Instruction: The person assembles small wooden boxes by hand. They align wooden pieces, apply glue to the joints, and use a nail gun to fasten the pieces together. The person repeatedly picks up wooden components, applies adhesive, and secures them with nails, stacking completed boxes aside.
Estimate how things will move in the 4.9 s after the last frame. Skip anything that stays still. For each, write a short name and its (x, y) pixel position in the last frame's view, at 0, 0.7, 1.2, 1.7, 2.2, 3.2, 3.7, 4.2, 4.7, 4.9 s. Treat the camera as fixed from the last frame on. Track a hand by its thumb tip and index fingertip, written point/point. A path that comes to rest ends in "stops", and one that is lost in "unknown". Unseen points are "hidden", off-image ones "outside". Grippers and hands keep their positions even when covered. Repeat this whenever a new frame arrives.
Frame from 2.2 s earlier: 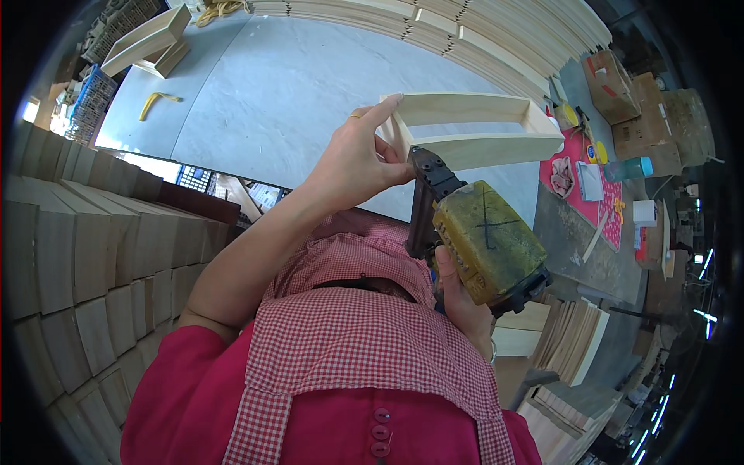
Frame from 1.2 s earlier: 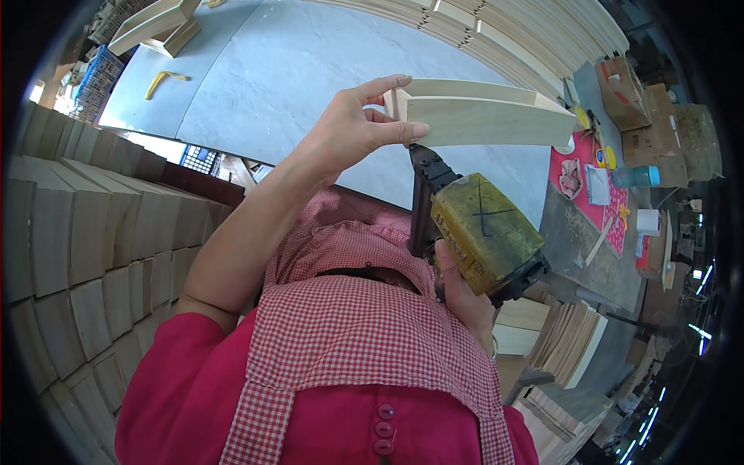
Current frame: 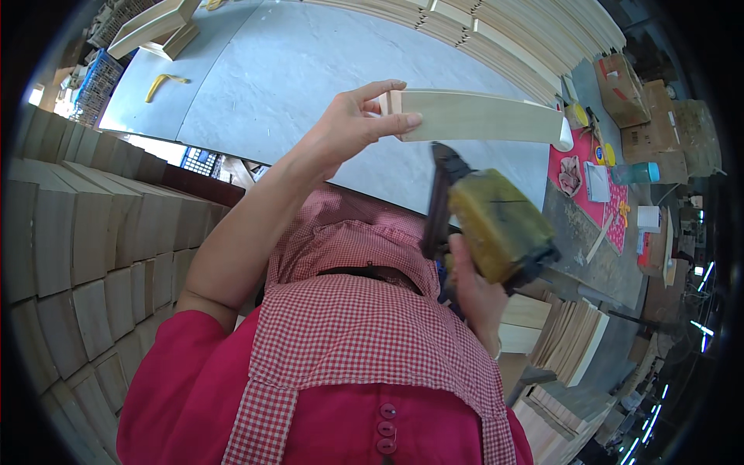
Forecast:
rectangular wooden box frame: (474, 116) (420, 129) (392, 116) (416, 122) (413, 111) stops
yellow pneumatic nail gun: (491, 223) (570, 228) stops
white glue bottle with red nozzle: (565, 135) (565, 135) (565, 135) (565, 135) (565, 135) (546, 133) (423, 116) (422, 102) (427, 82) (438, 85)
left hand: (418, 119)/(402, 97) (351, 66)/(339, 119) (329, 71)/(332, 68) (317, 105)/(319, 84) (307, 98)/(309, 99) (415, 176)/(429, 148) (428, 195)/(432, 160) (427, 193)/(429, 163) stops
right hand: (449, 245)/(476, 231) (556, 243)/(577, 231) (495, 152)/(496, 163) (482, 161)/(480, 157) (522, 157)/(534, 153) (557, 140)/(560, 142) (426, 122)/(450, 100) (421, 106)/(447, 87) (423, 83)/(452, 70) (435, 84)/(465, 74)

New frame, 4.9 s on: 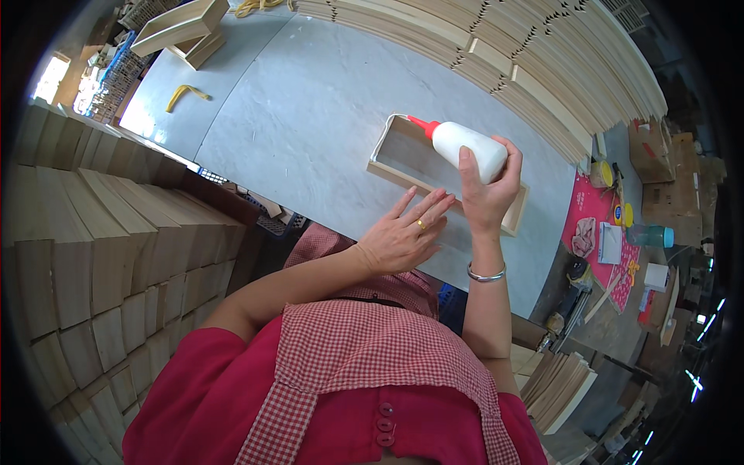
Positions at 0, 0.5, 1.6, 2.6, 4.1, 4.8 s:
white glue bottle with red nozzle: (465, 149) (513, 189) (554, 256) (445, 206) (540, 264) (509, 179)
right hand: (461, 150)/(495, 138) (512, 189)/(539, 184) (554, 255)/(574, 253) (442, 208)/(476, 194) (545, 265)/(554, 266) (508, 174)/(530, 175)

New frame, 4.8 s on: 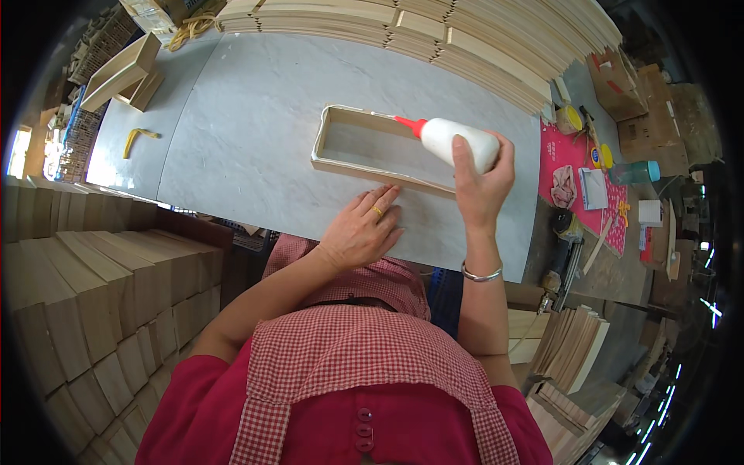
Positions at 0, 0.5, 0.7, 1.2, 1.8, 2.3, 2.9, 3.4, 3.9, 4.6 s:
white glue bottle with red nozzle: (456, 143) (503, 170) (541, 185) (556, 147) stops
thin flat wooden panel: hidden hidden hidden hidden (536, 355) (518, 355) (615, 333) (434, 188) (390, 151) (398, 150)
left hand: (397, 231)/(396, 211) (395, 232)/(397, 212) (390, 231)/(393, 211) (381, 232)/(387, 210) (378, 216)/(378, 198) (374, 208)/(376, 190) (429, 240)/(439, 218) (340, 164)/(347, 138) (299, 163)/(291, 144) (313, 159)/(309, 149)
right hand: (456, 138)/(483, 134) (506, 166)/(522, 167) (549, 192)/(552, 189) (553, 146)/(564, 153) (606, 252)/(610, 257) (501, 334)/(500, 359) (561, 344)/(576, 339) (479, 227)/(494, 180) (468, 191)/(477, 132) (457, 189)/(461, 136)

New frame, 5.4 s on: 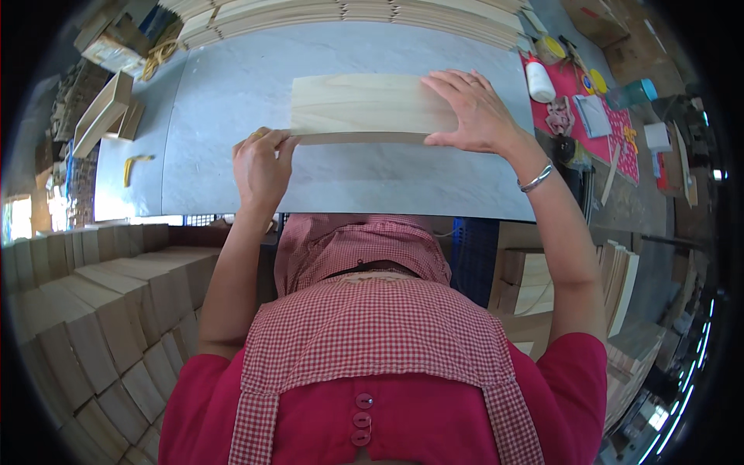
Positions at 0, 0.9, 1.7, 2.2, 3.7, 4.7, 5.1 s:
rectangular wooden box frame: (366, 138) (366, 138) (366, 138) (366, 138) (366, 138) (366, 138) (420, 155)
yellow pneumatic nail gun: (572, 169) (572, 169) (572, 169) (572, 169) (560, 176) (546, 164) (535, 162)
thin flat wooden panel: (374, 105) (382, 108) (407, 123) (375, 121) (380, 127) (380, 127) (409, 125)
left hand: (293, 138)/(289, 137) (288, 139)/(282, 134) (374, 151)/(359, 128) (445, 154)/(438, 123) (458, 150)/(450, 111) (449, 148)/(443, 107) (347, 155)/(345, 119)
right hand: (435, 125)/(433, 83) (470, 140)/(475, 144) (475, 155)/(479, 160) (479, 159)/(483, 165) (548, 189)/(559, 193) (528, 186)/(543, 189) (521, 183)/(532, 184)

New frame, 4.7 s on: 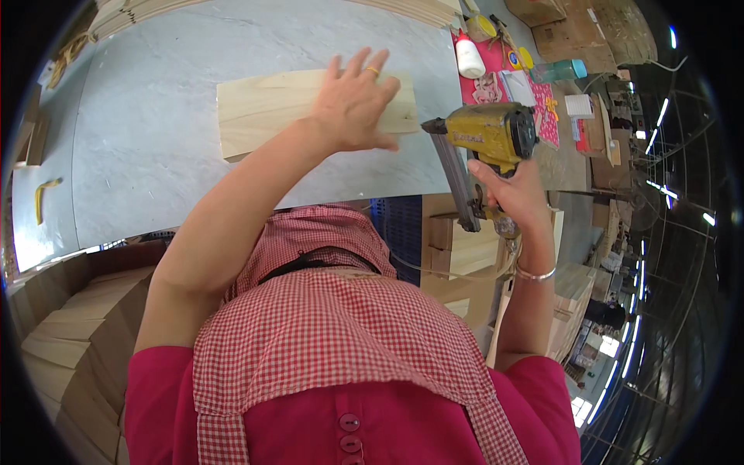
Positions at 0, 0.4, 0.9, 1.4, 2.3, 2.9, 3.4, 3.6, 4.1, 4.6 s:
rectangular wooden box frame: (238, 157) (346, 137) (363, 131) (358, 133) (325, 126) (254, 103) (264, 105) (265, 106) (273, 111) (277, 115)
yellow pneumatic nail gun: (486, 144) (478, 145) (460, 140) (455, 143) (378, 166) (429, 155) (410, 177) (403, 174) (407, 162) (422, 135)
thin flat wooden panel: (305, 109) (340, 105) (358, 104) (354, 105) (359, 98) (263, 81) (276, 77) (276, 77) (282, 81) (286, 85)
left hand: (384, 129)/(380, 87) (277, 144)/(274, 103) (306, 140)/(296, 105) (302, 144)/(292, 106) (293, 157)/(280, 118) (311, 194)/(293, 154) (178, 55)/(171, 57) (177, 56)/(170, 58) (181, 65)/(176, 61) (179, 73)/(170, 57)
right hand: (469, 165)/(481, 167) (465, 164)/(473, 164) (448, 159)/(461, 161) (441, 161)/(456, 170) (373, 196)/(386, 177) (423, 183)/(430, 162) (405, 197)/(410, 178) (396, 196)/(401, 175) (403, 186)/(408, 166) (420, 163)/(424, 141)

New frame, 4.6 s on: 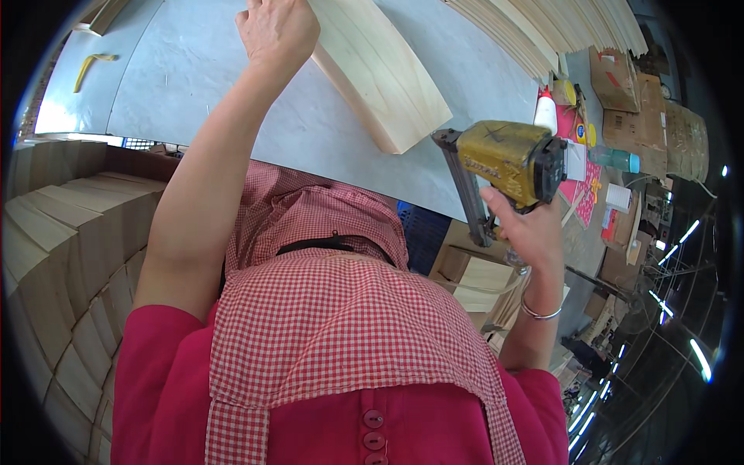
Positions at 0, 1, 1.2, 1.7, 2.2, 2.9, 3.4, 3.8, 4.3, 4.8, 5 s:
rectangular wooden box frame: (358, 91) (368, 105) (389, 100) (365, 91) (351, 87) (398, 102) (364, 103) (353, 100) (351, 101) (334, 102) (333, 103)
yellow pneumatic nail gun: (502, 169) (526, 167) (541, 176) (531, 158) (530, 154) (497, 146) (503, 140) (431, 156) (435, 161) (408, 106) (406, 102)
thin flat wooden panel: (378, 67) (371, 60) (369, 66) (366, 84) (361, 82) (398, 87) (382, 87) (395, 81) (396, 81) (357, 68) (355, 68)
left hand: (286, 7)/outside (361, 102)/(429, 62) (427, 107)/(425, 55) (432, 120)/(428, 65) (426, 113)/(431, 46) (376, 117)/(381, 54) (321, 140)/(330, 46) (339, 137)/(337, 64) (343, 139)/(340, 65) (346, 139)/(303, 52) (346, 140)/(304, 53)
right hand: (485, 193)/(494, 174) (510, 189)/(527, 176) (523, 191)/(534, 190) (515, 171)/(524, 169) (513, 167)/(526, 166) (480, 169)/(489, 160) (478, 167)/(489, 151) (412, 191)/(423, 162) (404, 193)/(423, 177) (391, 140)/(408, 122) (389, 137)/(405, 118)

